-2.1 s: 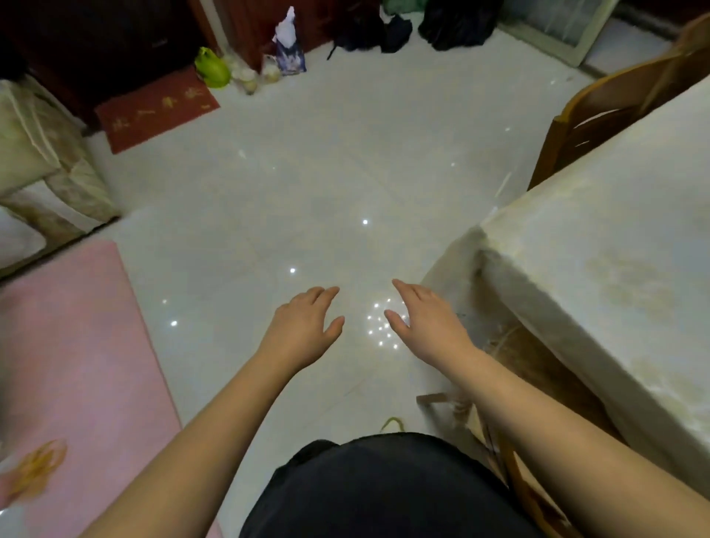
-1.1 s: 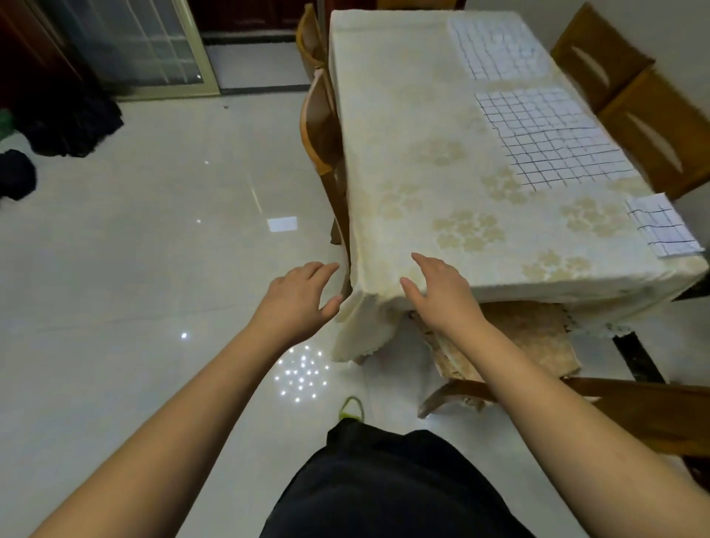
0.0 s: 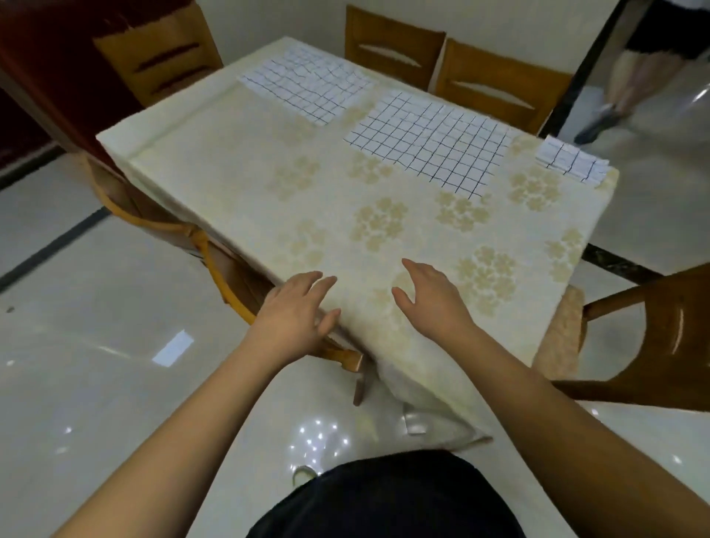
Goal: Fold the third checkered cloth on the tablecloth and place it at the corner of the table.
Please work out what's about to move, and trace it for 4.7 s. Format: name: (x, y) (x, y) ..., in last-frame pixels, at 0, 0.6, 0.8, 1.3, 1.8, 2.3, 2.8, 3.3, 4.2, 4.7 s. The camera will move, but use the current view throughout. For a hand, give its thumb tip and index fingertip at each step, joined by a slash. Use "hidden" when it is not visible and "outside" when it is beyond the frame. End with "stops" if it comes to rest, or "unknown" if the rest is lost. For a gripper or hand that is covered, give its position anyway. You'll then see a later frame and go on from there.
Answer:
white checkered cloth: (435, 141) (435, 141) (435, 141) (435, 141) (435, 141) (435, 141) (431, 145) (417, 157) (347, 221) (353, 235)
left hand: (340, 307)/(332, 276) (357, 216)/(366, 190) (368, 191)/(380, 166) (339, 153)/(356, 135) (333, 144)/(347, 133) (348, 161)/(355, 161) (347, 155)/(357, 151) (338, 170)/(347, 168) (312, 214)/(327, 204) (347, 196)/(341, 200)
right hand: (395, 286)/(406, 258) (411, 224)/(429, 209) (410, 204)/(428, 189) (376, 182)/(400, 171) (361, 174)/(383, 166) (378, 175)/(397, 166) (380, 171)/(401, 166) (366, 175)/(389, 180) (281, 260)/(292, 266) (318, 245)/(330, 248)

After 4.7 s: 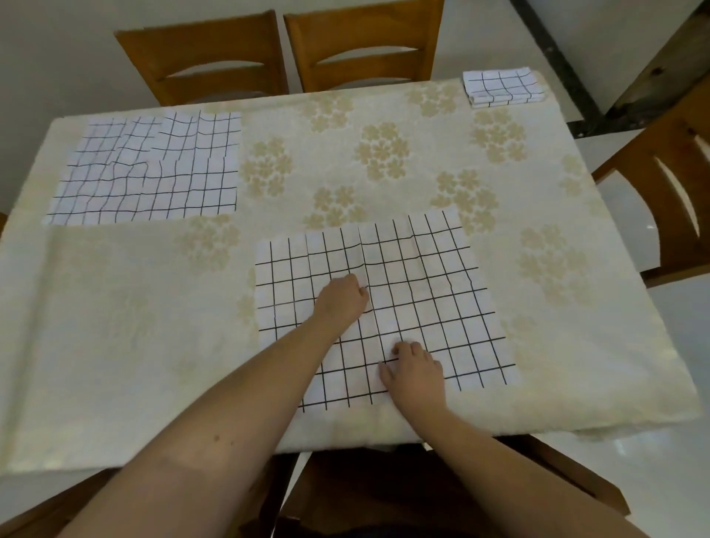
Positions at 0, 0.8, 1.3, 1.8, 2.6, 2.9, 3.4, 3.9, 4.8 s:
white checkered cloth: (375, 308) (377, 307) (383, 288) (363, 225) (353, 324) (353, 325) (351, 327) (351, 328) (356, 347)
left hand: (362, 285)/(353, 292) (369, 277)/(365, 285) (383, 222)/(381, 231) (303, 254)/(307, 262) (279, 359)/(291, 368) (265, 350)/(261, 362) (319, 396)/(336, 372) (316, 380)/(335, 351) (314, 324)/(315, 318)
right hand: (383, 366)/(394, 358) (379, 360)/(386, 364) (434, 316)/(439, 320) (445, 330)/(443, 325) (430, 401)/(428, 411) (429, 400)/(428, 412) (436, 378)/(435, 395) (387, 309)/(386, 311) (413, 290)/(407, 297)

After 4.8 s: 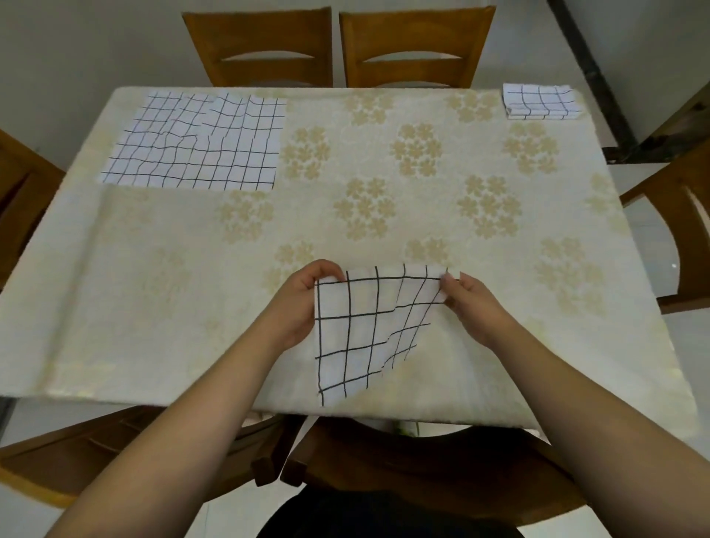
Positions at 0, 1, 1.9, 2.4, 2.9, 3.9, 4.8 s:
white checkered cloth: (372, 324) (401, 351) (393, 388) (387, 344) (376, 333) (390, 336) (392, 344)
left hand: (341, 291)/(344, 283) (384, 305)/(386, 290) (398, 331)/(390, 328) (392, 295)/(404, 290) (381, 292)/(393, 283) (345, 326)/(337, 326) (346, 337)/(343, 326)
right hand: (434, 274)/(426, 283) (439, 336)/(440, 322) (419, 378)/(419, 367) (397, 355)/(412, 340) (393, 344)/(404, 318) (432, 353)/(444, 347) (427, 361)/(439, 350)

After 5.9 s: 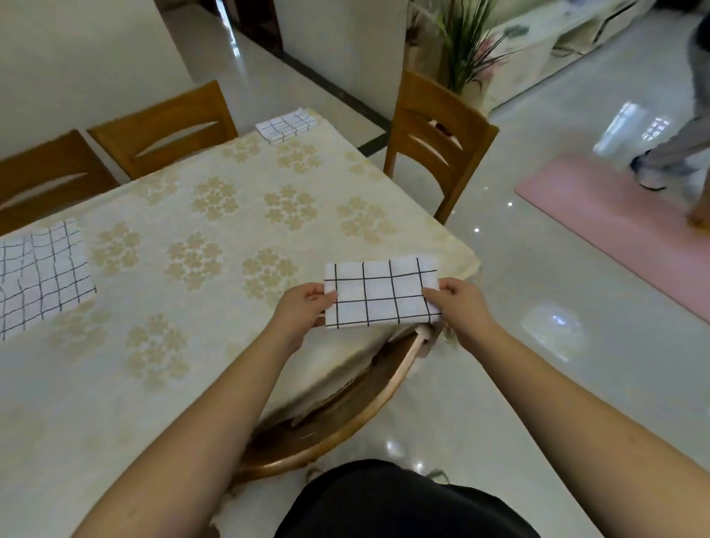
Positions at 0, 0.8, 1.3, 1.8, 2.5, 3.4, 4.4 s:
white checkered cloth: (382, 292) (558, 267) (579, 221) (613, 155) (558, 73) (485, 30) (368, 22)
left hand: (335, 294)/(334, 298) (506, 252)/(503, 257) (527, 212)/(524, 218) (563, 156)/(558, 160) (522, 76)/(517, 82) (467, 38)/(463, 43) (357, 39)/(357, 42)
right hand: (422, 290)/(424, 292) (590, 288)/(583, 287) (606, 249)/(604, 247) (631, 175)/(631, 174) (577, 83)/(575, 86) (492, 36)/(490, 39) (371, 25)/(369, 25)

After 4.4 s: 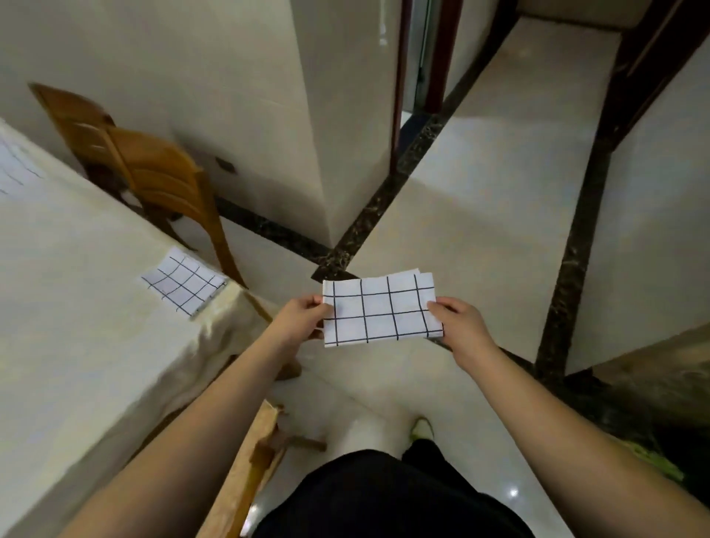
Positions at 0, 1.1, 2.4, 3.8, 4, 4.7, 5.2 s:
white checkered cloth: (380, 308) (216, 252) (180, 279) (183, 281) (183, 281) (183, 281) hidden
left hand: (331, 307)/(334, 310) (206, 287)/(204, 291) (202, 299)/(202, 303) (174, 291)/(155, 310) (170, 307)/(153, 332) (317, 473)/outside outside
right hand: (427, 307)/(426, 303) (223, 218)/(223, 219) (152, 260)/(147, 263) (159, 278)/(131, 289) (160, 293)/(131, 307) (271, 459)/(232, 490) outside

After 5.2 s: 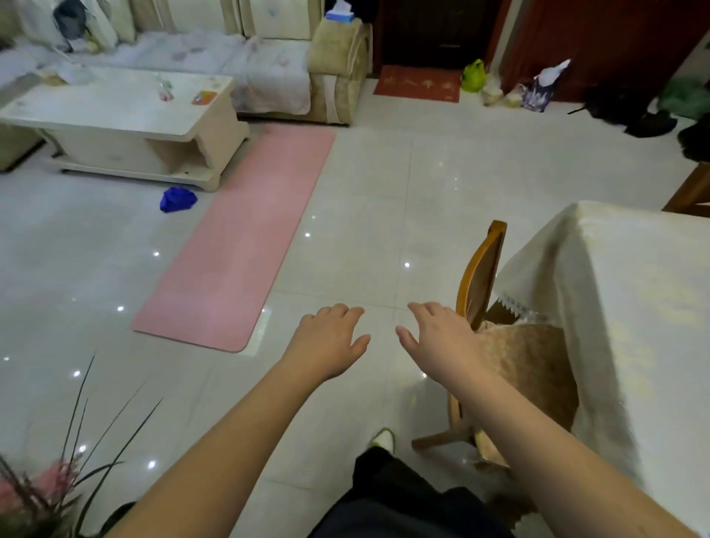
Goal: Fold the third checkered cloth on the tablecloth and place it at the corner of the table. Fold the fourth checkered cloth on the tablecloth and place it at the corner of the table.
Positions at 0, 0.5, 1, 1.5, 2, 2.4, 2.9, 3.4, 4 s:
left hand: (368, 332)/(360, 302) (372, 250)/(369, 235) (389, 173)/(391, 165) (447, 146)/(452, 142) (517, 106)/(523, 104) (587, 80)/(598, 76) (694, 63)/(709, 61) outside outside
right hand: (396, 324)/(409, 300) (405, 243)/(416, 234) (403, 176)/(419, 175) (455, 142)/(470, 146) (525, 114)/(544, 115) (591, 87)/(614, 92) (702, 66)/outside outside outside

